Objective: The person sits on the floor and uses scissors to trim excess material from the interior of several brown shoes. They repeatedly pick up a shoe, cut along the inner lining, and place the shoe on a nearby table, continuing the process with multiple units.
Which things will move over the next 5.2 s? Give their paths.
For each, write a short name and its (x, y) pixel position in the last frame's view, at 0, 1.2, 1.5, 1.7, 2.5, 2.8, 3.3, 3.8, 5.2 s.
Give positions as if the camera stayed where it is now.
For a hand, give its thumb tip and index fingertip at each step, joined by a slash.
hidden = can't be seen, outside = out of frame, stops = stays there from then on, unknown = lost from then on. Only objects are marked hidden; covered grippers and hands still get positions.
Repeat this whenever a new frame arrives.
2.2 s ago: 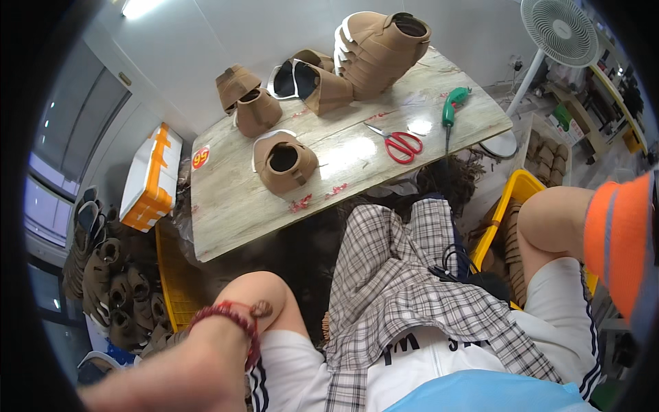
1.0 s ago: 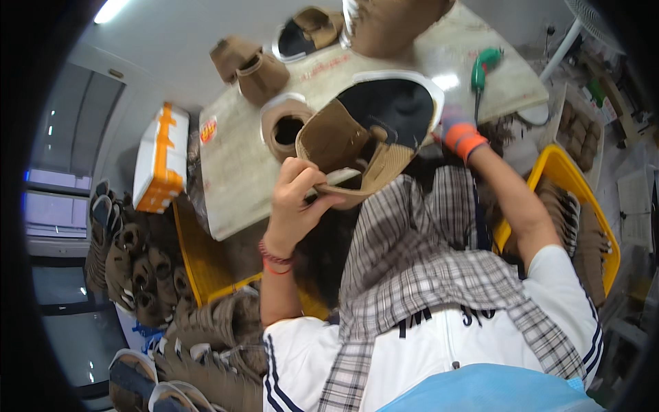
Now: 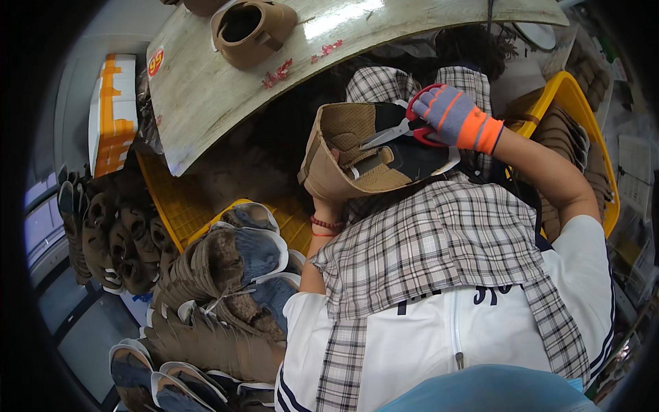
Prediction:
red-handled scissors: (406, 127) (416, 140) (416, 164) (411, 166) (426, 149) (405, 124) (412, 114) (403, 134) (411, 161)
brown shoe upper: (369, 147) (356, 151) (359, 158) (358, 157) (361, 156) (359, 153) (360, 146) (362, 148) (362, 168)
left hand: (338, 153)/(327, 136) (318, 175)/(320, 165) (333, 187)/(331, 176) (339, 188)/(330, 176) (338, 186)/(330, 174) (333, 156)/(320, 139) (333, 148)/(320, 132) (320, 171)/(325, 165) (344, 201)/(346, 188)
right hand: (428, 129)/(421, 113) (436, 145)/(432, 127) (436, 167)/(427, 150) (430, 168)/(422, 151) (443, 153)/(438, 137) (424, 127)/(419, 102) (427, 119)/(422, 100) (420, 140)/(414, 119) (427, 187)/(432, 149)

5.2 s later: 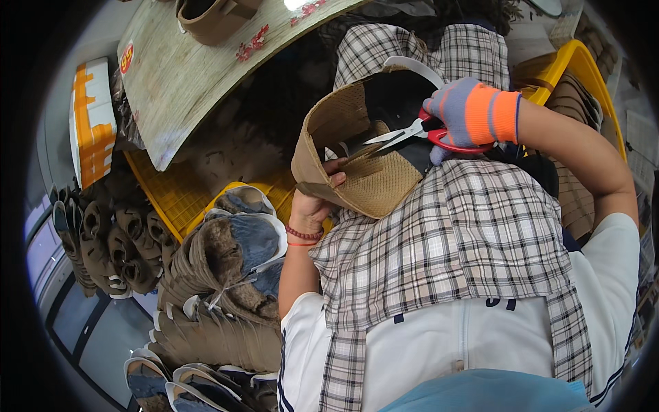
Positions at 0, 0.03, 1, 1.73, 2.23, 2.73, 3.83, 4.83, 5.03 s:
red-handled scissors: (416, 129) (414, 130) (384, 145) (413, 111) (400, 111) (380, 101) (430, 104) (449, 69) (448, 76)
brown shoe upper: (360, 140) (361, 140) (357, 138) (356, 125) (358, 125) (359, 128) (362, 118) hidden outside
left hand: (342, 176)/(344, 161) (342, 176)/(344, 161) (342, 176)/(339, 163) (308, 128)/(308, 112) (309, 130)/(308, 116) (304, 130)/(303, 125) (318, 118)/(314, 99) (92, 63)/(101, 38) outside
right hand: (436, 160)/(440, 116) (435, 159)/(439, 117) (399, 176)/(424, 135) (414, 100)/(447, 143) (423, 120)/(438, 121) (365, 118)/(426, 132) (431, 108)/(468, 137) (456, 93)/(451, 94) (457, 101)/(445, 101)

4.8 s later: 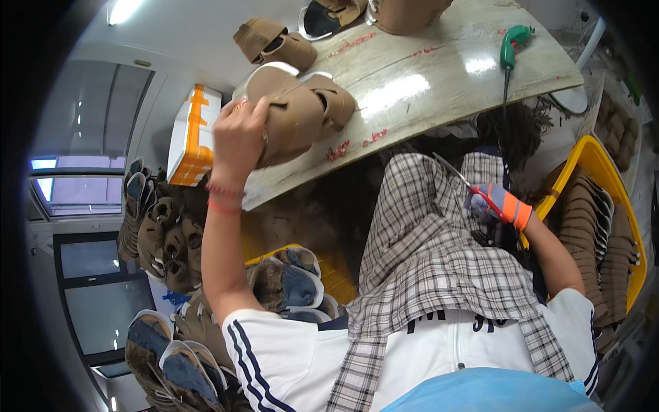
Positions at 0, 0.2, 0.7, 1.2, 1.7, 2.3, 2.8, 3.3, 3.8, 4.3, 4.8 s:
red-handled scissors: (470, 186) (469, 191) (478, 185) (475, 179) (493, 145) (449, 193) (447, 193) (447, 194) (450, 236) (456, 223) (451, 235)
brown shoe upper: (283, 115) (316, 106) (323, 145) stops
brown shoe upper: (257, 36) (257, 36) (257, 36) (240, 47) (326, 165) (414, 219) (410, 218) (412, 219) (404, 233) stops
left hand: (257, 115)/(265, 103) (311, 97)/(312, 96) (244, 72)/(228, 71) (228, 40)/(219, 43) (261, 222)/(274, 202) (353, 239)/(367, 227) (381, 215)/(383, 205) (384, 219)/(386, 214) (386, 256)/(381, 249) stops
right hand: (472, 204)/(471, 206) (473, 210)/(467, 212) (482, 198)/(471, 205) (480, 189)/(476, 208) (488, 171)/(485, 149) (461, 197)/(455, 181) (462, 198)/(457, 182) (461, 199)/(458, 181) (466, 239)/(462, 221) (471, 229)/(468, 214) (469, 232)/(464, 219)

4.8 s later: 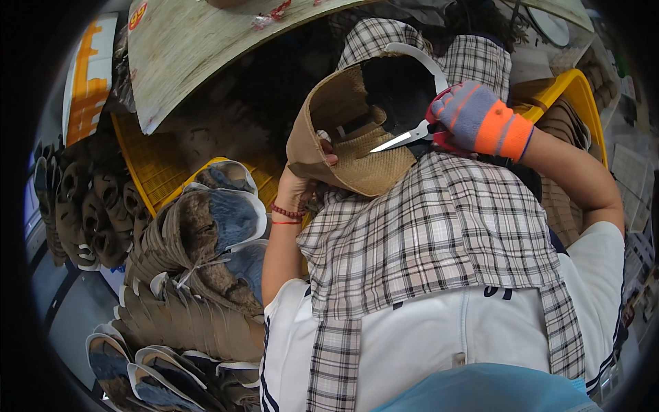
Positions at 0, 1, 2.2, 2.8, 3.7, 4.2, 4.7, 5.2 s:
red-handled scissors: (423, 130) (382, 122) (422, 109) (401, 120) (419, 99) (377, 95) (417, 128) (423, 122)
brown shoe upper: (357, 125) (351, 122) (358, 123) (356, 122) (359, 118) (354, 122) (352, 115) (350, 109)
left hand: (334, 158)/(326, 148) (330, 155)/(330, 145) (332, 156)/(327, 138) (337, 157)/(336, 142) (310, 118)/(312, 100) (305, 110)/(308, 96) (306, 130)/(306, 119) (310, 120)/(302, 110)
right hand: (448, 129)/(443, 112) (410, 119)/(404, 105) (437, 126)/(436, 92) (417, 154)/(424, 108) (423, 103)/(457, 127) (369, 111)/(418, 120) (436, 163)/(450, 121) (440, 142)/(443, 117)

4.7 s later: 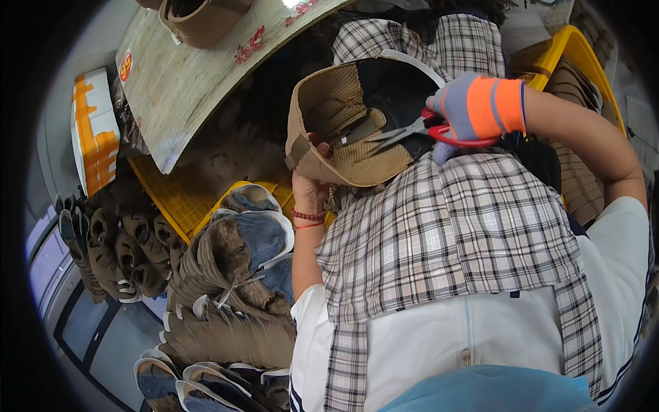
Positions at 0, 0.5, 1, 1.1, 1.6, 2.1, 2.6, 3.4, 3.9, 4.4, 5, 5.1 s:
red-handled scissors: (418, 127) (423, 120) (444, 76) (440, 78) (453, 86) (453, 76) (436, 84) (424, 78) (423, 79) (416, 66) (418, 135) (415, 133)
brown shoe upper: (358, 119) (355, 114) (150, 132) (140, 53) (197, 23) stops
brown shoe upper: (149, 3) (149, 3) (149, 3) (149, 3) hidden hidden (376, 119) (372, 113) (372, 113) (359, 109) (360, 129) (360, 129)
left hand: (313, 147)/(311, 135) (314, 138)/(305, 128) (100, 185)/(96, 159) (87, 78)/(92, 64) unknown
right hand: (442, 160)/(451, 112) (444, 137)/(443, 109) (445, 109)/(454, 85) (442, 109)/(453, 84) (454, 119)/(461, 91) (457, 103)/(457, 81) (457, 94)/(453, 68) (442, 86)/(435, 68) (440, 86)/(433, 65) (436, 76)/(430, 53) (440, 141)/(432, 119) (434, 140)/(427, 118)

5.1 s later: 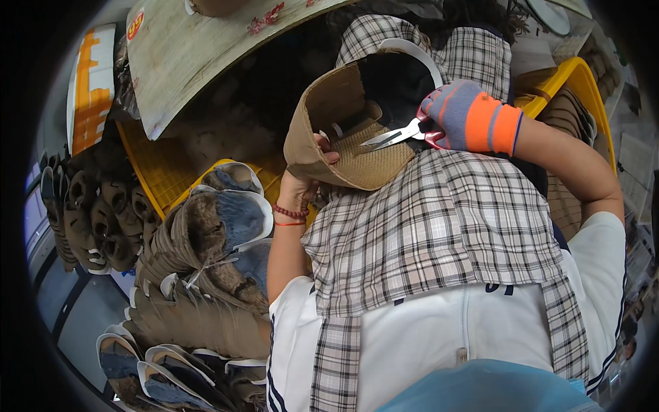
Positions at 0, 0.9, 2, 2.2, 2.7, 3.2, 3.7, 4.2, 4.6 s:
red-handled scissors: (413, 129) (389, 118) (403, 114) (403, 114) (378, 126) (411, 102) (375, 88) (380, 91) (376, 114)
left hand: (333, 156)/(324, 145) (334, 157)/(335, 147) (338, 161)/(335, 146) (338, 159)/(337, 145) (337, 159)/(333, 145) (311, 139)/(309, 126) (297, 110)/(302, 91) (300, 111)/(305, 95) (304, 109)/(301, 97)
right hand: (431, 138)/(426, 116) (415, 115)/(407, 98) (423, 134)/(427, 102) (426, 131)/(427, 98) (399, 160)/(412, 115) (431, 115)/(439, 110) (360, 100)/(419, 114) (369, 103)/(422, 116) (387, 141)/(414, 112)

